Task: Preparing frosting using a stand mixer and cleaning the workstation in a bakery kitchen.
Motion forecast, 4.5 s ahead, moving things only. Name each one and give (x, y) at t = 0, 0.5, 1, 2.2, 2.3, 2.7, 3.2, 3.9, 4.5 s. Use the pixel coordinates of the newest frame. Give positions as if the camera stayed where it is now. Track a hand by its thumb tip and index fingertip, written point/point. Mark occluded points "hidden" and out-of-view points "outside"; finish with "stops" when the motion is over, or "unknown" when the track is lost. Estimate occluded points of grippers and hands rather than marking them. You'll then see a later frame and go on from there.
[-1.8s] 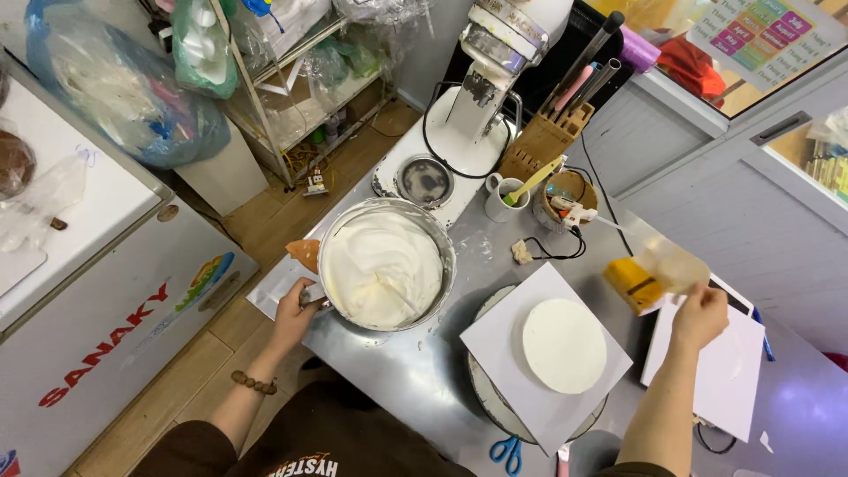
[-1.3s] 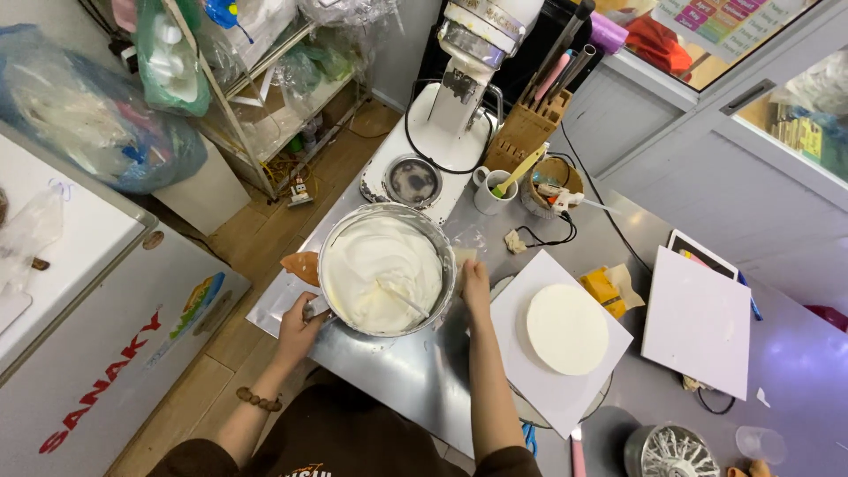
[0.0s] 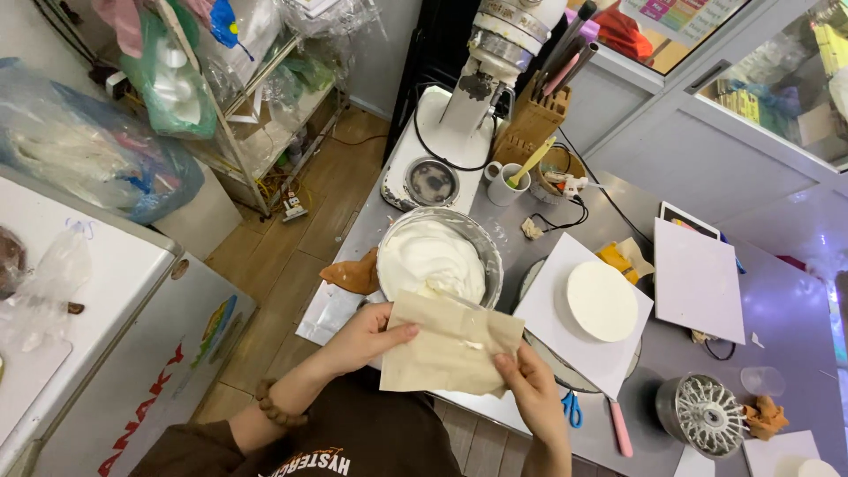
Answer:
steel mixing bowl of white frosting: (439, 262) (439, 262) (439, 262) (434, 281) (434, 282) (437, 276) (434, 281) (442, 279) (428, 274)
beige paper tissue: (448, 344) (454, 335) (426, 311) (387, 229) (399, 219) (475, 217) (506, 276) (501, 328) (484, 361)
left hand: (412, 334)/(418, 333) (417, 332)/(412, 328) (424, 364)/(427, 336) (373, 318)/(357, 311) (375, 319)/(362, 309) (377, 321)/(373, 315) (380, 333)/(375, 331) (473, 371)/(466, 364) (467, 373)/(483, 339)
right hand: (500, 360)/(491, 339) (488, 347)/(509, 318) (447, 333)/(440, 316) (389, 232)/(386, 231) (403, 221)/(401, 222) (473, 223)/(475, 221) (506, 276)/(508, 274) (502, 318)/(503, 319) (502, 366)/(497, 347)

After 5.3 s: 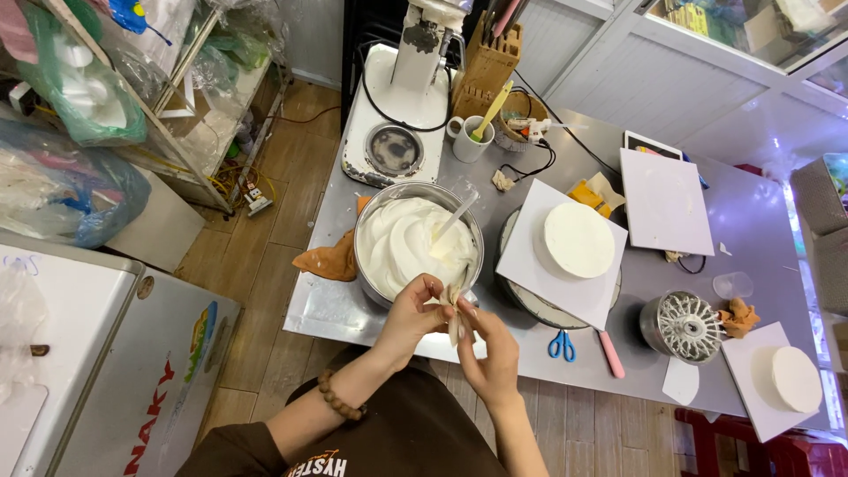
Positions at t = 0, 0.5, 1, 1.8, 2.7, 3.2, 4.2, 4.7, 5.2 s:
beige paper tissue: (454, 311) (502, 239) (470, 216) (466, 248) (507, 150) (470, 192) stops
orange cleaning cloth: (329, 260) (329, 260) (329, 260) (329, 260) (329, 260) (329, 260) (341, 308) (302, 332) (306, 330)
left hand: (455, 311)/(443, 297) (442, 338)/(449, 338) (468, 357)/(464, 337) (466, 364)/(464, 345) (394, 358)/(398, 345) (361, 337)/(357, 311) (332, 298)/(342, 294) (289, 313)/(301, 319) (275, 321)/(287, 326)
right hand: (461, 330)/(465, 304) (509, 255)/(511, 235) (481, 229)/(478, 223) (479, 258)/(473, 251) (514, 163)/(517, 156) (507, 160)/(507, 146) (364, 337)/(362, 309) (350, 313)/(345, 334) (330, 296)/(318, 299)

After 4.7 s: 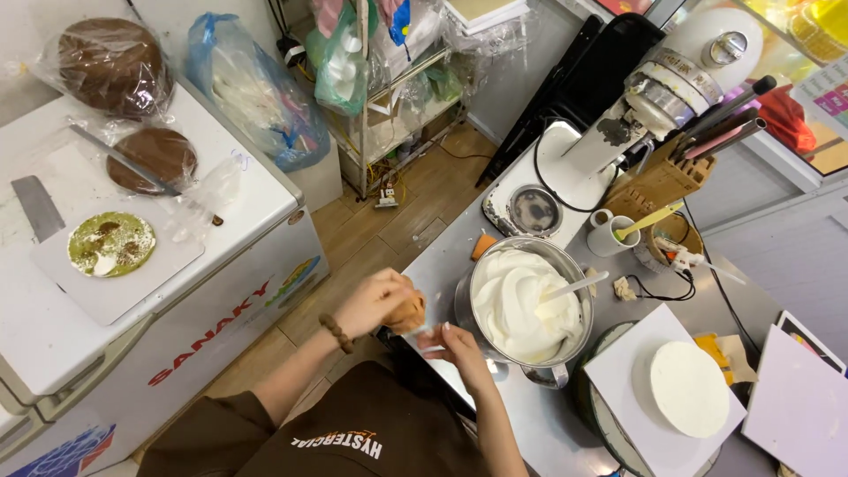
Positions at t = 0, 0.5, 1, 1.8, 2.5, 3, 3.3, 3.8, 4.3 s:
orange cleaning cloth: (404, 313) (406, 313) (354, 283) (362, 269) (374, 315) (457, 354) (499, 365) (580, 393) (504, 359)
left hand: (404, 291)/(409, 301) (391, 291)/(395, 300) (264, 237)/(252, 229) (277, 253)/(286, 255) (380, 317)/(368, 296) (423, 388)/(465, 284) (469, 368)/(461, 354) (523, 432)/(533, 411) (490, 367)/(489, 351)
right hand: (445, 322)/(427, 336) (437, 297)/(425, 294) (437, 282)/(448, 264) (436, 259)/(445, 261) (358, 361)/(358, 331) (437, 376)/(455, 322) (475, 384)/(492, 360) (563, 405)/(578, 402) (502, 358)/(500, 354)

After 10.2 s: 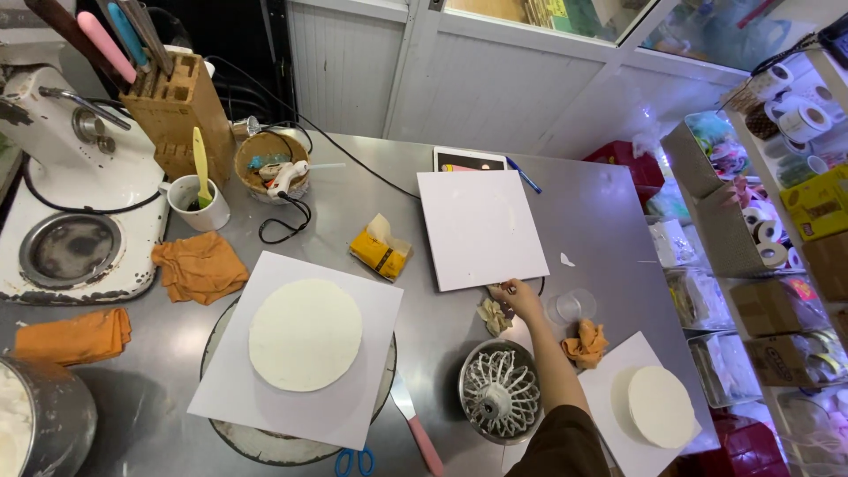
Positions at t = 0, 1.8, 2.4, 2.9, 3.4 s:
steel mixing bowl of white frosting: (29, 424) hidden hidden (90, 414) outside
orange cleaning cloth: (201, 266) (229, 247) (285, 240) (225, 330) outside
crumpled paper scrap: (501, 293) (446, 332) stops
right hand: (496, 296)/(501, 293) (187, 239)/(200, 224) (265, 223)/(273, 215) (199, 332)/(205, 301) outside

